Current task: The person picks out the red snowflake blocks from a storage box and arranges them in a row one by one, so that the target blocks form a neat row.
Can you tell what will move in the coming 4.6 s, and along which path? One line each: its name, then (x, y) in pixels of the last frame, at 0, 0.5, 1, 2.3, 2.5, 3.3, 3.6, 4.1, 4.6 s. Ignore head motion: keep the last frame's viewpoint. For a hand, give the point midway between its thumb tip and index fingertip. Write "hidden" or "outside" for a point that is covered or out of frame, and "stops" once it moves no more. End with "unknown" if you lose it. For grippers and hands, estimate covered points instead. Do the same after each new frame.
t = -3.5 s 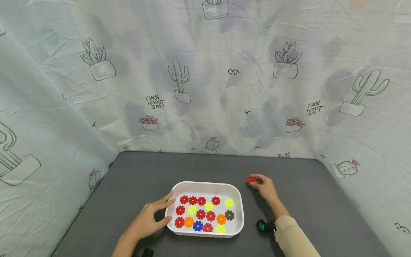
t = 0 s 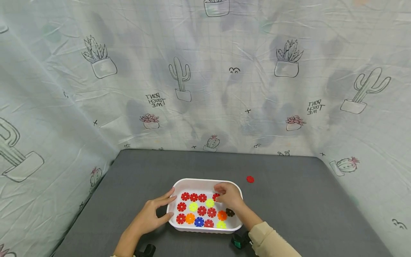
red snowflake block: (216, 197) (217, 198) (217, 199) (216, 195) (215, 195) (214, 188) (217, 185) (239, 177) (252, 178)
right hand: (213, 196) (214, 198) (214, 200) (212, 197) (211, 197) (211, 189) (214, 186) (237, 178) (251, 178)

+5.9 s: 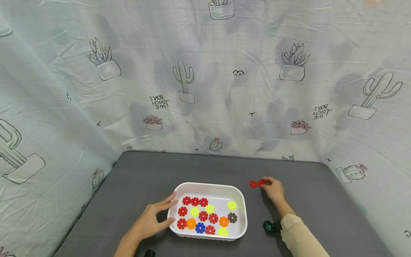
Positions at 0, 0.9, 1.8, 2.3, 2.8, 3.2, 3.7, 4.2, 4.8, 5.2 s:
right hand: (262, 183) (241, 181) (209, 203) (208, 213) (209, 218) (210, 220) (210, 220) (209, 221) (208, 221) (206, 219)

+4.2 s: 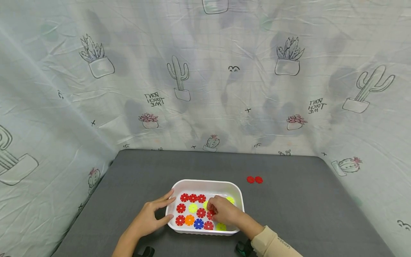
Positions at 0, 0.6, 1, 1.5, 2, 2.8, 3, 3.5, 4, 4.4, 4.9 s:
red snowflake block: (211, 214) (211, 213) (209, 212) (207, 209) (211, 199) (244, 183) (251, 181) (266, 181) stops
right hand: (208, 217) (207, 217) (205, 216) (205, 210) (208, 200) (242, 183) (251, 182) (266, 181) (267, 179) stops

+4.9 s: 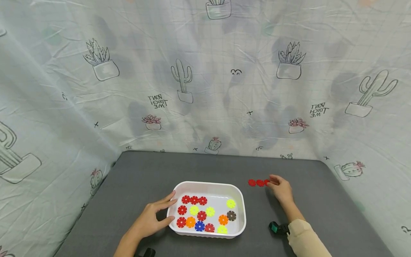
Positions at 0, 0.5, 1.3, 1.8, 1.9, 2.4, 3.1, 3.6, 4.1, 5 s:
right hand: (268, 180) (248, 181) (215, 198) (205, 213) (203, 216) (203, 224) (204, 228) (203, 230) (204, 230) (203, 225)

